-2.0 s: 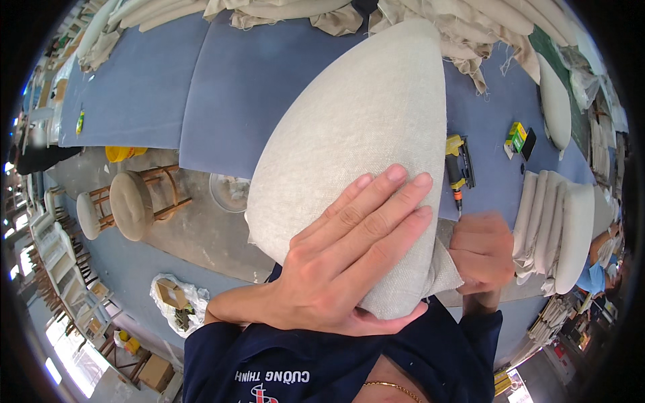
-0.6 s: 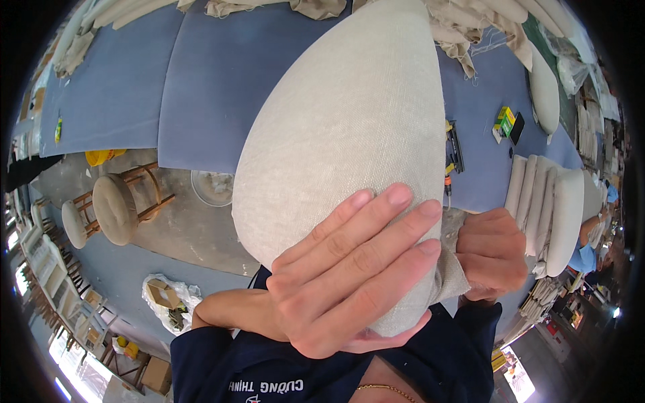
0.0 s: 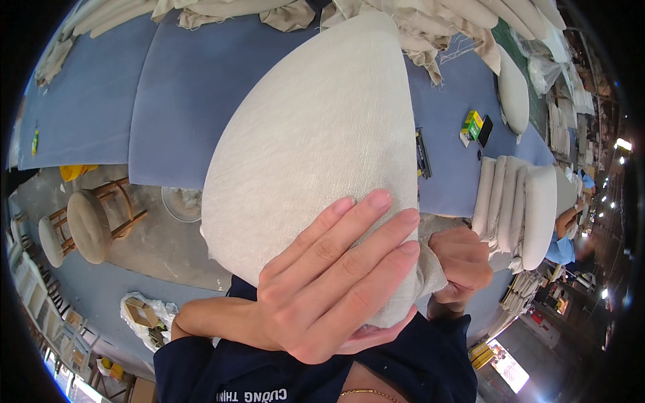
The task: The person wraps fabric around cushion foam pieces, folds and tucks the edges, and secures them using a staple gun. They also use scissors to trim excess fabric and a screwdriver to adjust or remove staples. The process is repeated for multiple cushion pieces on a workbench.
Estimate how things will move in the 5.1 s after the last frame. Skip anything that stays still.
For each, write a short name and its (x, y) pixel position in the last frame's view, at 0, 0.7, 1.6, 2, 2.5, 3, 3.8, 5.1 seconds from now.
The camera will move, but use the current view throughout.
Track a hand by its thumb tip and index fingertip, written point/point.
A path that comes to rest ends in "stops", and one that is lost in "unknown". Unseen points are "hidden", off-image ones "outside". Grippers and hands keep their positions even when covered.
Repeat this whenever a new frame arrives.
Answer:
beige fabric-covered seat cushion: (321, 161) (327, 160) (329, 164) (336, 162) (334, 159) (330, 164) (380, 167) (147, 198)
left hand: (401, 293)/(397, 242) (411, 288)/(408, 236) (411, 288)/(407, 243) (413, 288)/(417, 245) (397, 285)/(408, 234) (393, 285)/(405, 242) (311, 248)/(312, 191) (99, 170)/(120, 35)
right hand: (411, 283)/(417, 265) (416, 267)/(422, 265) (414, 279)/(423, 269) (415, 273)/(423, 262) (410, 276)/(416, 259) (397, 267)/(407, 256) outside/(323, 12) outside

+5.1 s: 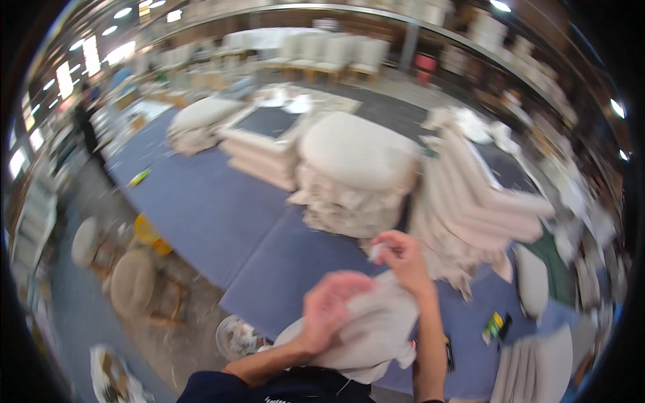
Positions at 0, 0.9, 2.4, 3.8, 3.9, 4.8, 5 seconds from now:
beige fabric-covered seat cushion: (368, 327) (364, 278) (364, 271) (385, 317) (385, 320) (387, 329) (389, 327)
thin metal tucking rod: hidden (446, 285) (375, 269) hidden hidden hidden hidden
small white padding scrap: (377, 252) (407, 270) (375, 258) hidden hidden hidden hidden
left hand: (356, 312)/(366, 272) (365, 263)/(359, 260) (361, 245)/(357, 246) (427, 322)/(442, 308) (427, 324)/(442, 311) (429, 336)/(443, 322) (431, 336)/(445, 322)
right hand: (381, 251)/(375, 242) (406, 266)/(407, 258) (375, 289)/(374, 283) (404, 340)/(403, 350) (404, 339)/(403, 349) (409, 355)/(410, 361) (411, 353)/(411, 360)

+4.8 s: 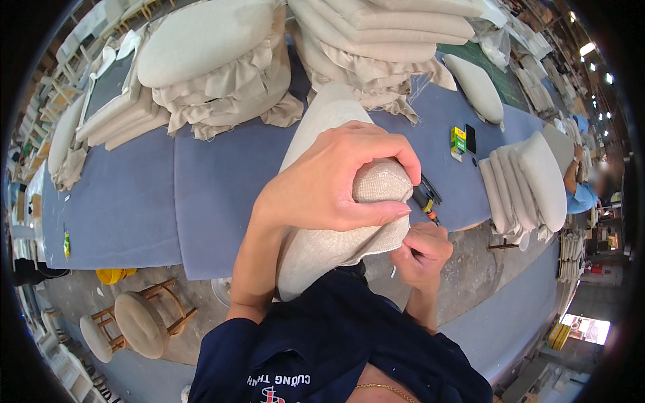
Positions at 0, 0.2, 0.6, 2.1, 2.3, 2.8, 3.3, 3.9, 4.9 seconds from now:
beige fabric-covered seat cushion: (333, 222) (333, 217) (297, 213) (255, 181) (254, 168) (266, 139) (315, 131) (323, 143) (275, 177)
yellow and black pneumatic staple gun: (426, 195) (426, 195) (426, 195) (426, 195) (426, 195) (426, 195) (426, 195) (415, 189) (416, 150)
thin metal tucking rod: hidden hidden (337, 233) hidden hidden (351, 187) stops
left hand: (396, 208)/(407, 181) (399, 207)/(409, 179) (351, 198)/(347, 172) (252, 164)/(234, 115) (277, 97)/(274, 74) (319, 59)/(317, 72) (304, 77)/(321, 51) (326, 93)/(340, 54) (343, 102)/(364, 67)
right hand: (383, 237)/(390, 243) (384, 234)/(389, 241) (355, 235)/(356, 236) (318, 111)/(309, 96) (340, 104)/(330, 92) (339, 89)/(322, 88) (357, 140)/(358, 132) (397, 196)/(409, 178) (380, 155)/(388, 139)

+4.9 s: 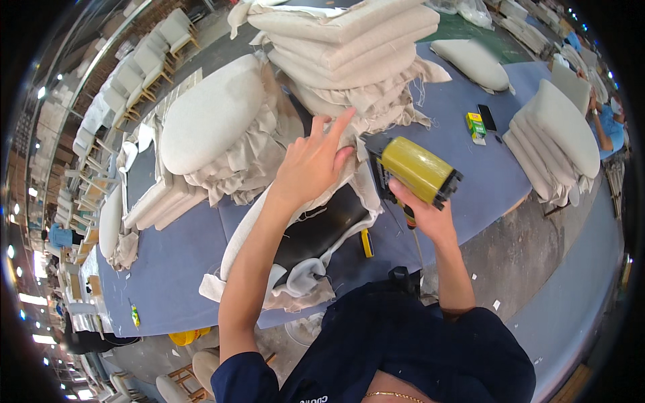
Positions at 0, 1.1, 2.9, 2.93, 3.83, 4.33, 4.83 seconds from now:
beige fabric-covered seat cushion: (307, 232) (322, 225) (303, 225) (303, 221) (277, 230) (303, 240) (295, 241)
yellow and black pneumatic staple gun: (413, 176) (388, 186) (369, 214) (368, 212) (423, 213) stops
left hand: (345, 150)/(350, 111) (347, 163)/(350, 114) (311, 160)/(315, 151) (312, 164)/(314, 150) (264, 208)/(248, 169) (299, 179)/(292, 151) (294, 174)/(285, 147)
right hand: (390, 187)/(395, 168) (369, 203)/(375, 187) (347, 225)/(353, 213) (346, 225)/(353, 213) (388, 202)/(387, 195) (324, 185)/(316, 174) (321, 176)/(311, 165)

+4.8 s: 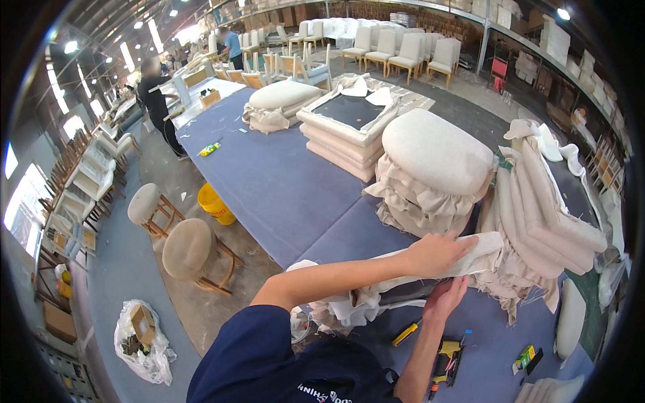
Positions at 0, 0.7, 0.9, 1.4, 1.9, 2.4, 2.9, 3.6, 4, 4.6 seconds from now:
beige fabric-covered seat cushion: (403, 282) (406, 274) (407, 275) (407, 274) (406, 274) (436, 279) (437, 284) (425, 260) (430, 276) (443, 291)
yellow and black pneumatic staple gun: (448, 363) (448, 363) (448, 363) (448, 363) (448, 363) (448, 363) (448, 363) (465, 354) (476, 315) (480, 316)
left hand: (461, 255)/(473, 237) (466, 250)/(473, 231) (469, 247)/(471, 231) (467, 250)/(471, 227) (463, 255)/(476, 229) (455, 270)/(474, 237) (455, 286)/(477, 256) (478, 229)/(474, 234) (482, 254)/(479, 251) (462, 275)/(493, 263)
right hand: (461, 273)/(462, 260) (465, 263)/(462, 259) (472, 262)/(471, 258) (463, 266)/(460, 257) (464, 265)/(465, 258) outside (461, 354)/(473, 348) (451, 354)/(460, 354) (450, 309)/(461, 306) (447, 311)/(458, 305)

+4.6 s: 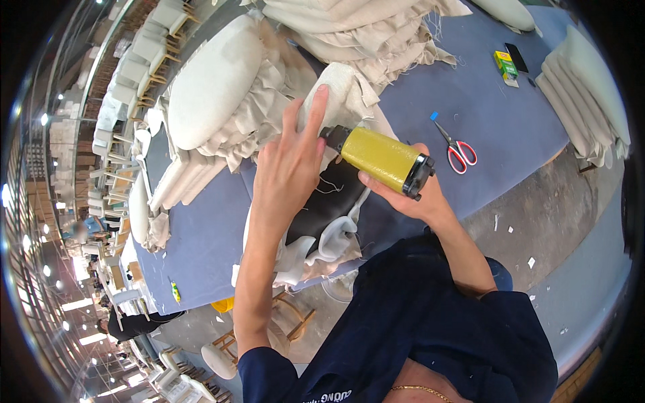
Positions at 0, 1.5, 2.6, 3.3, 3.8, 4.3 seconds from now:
beige fabric-covered seat cushion: (324, 181) (320, 186) (301, 195) (299, 190) (268, 194) (333, 186)
yellow and black pneumatic staple gun: (379, 159) (360, 182) (334, 204) (444, 153) (456, 141) (456, 141)
yellow-handled screwdriver: (393, 193) (393, 193) (393, 193) (393, 193) (389, 187) (418, 177)
left hand: (320, 140)/(321, 91) (300, 161)/(298, 107) (293, 190)/(282, 140) (289, 248)/(258, 215) (296, 255)/(252, 234) (320, 87)/(309, 62)
right hand: (358, 183)/(361, 160) (347, 200)/(346, 183) (338, 215)/(338, 199) (447, 172)/(448, 152) (400, 187)/(406, 175) (423, 179)/(426, 160)

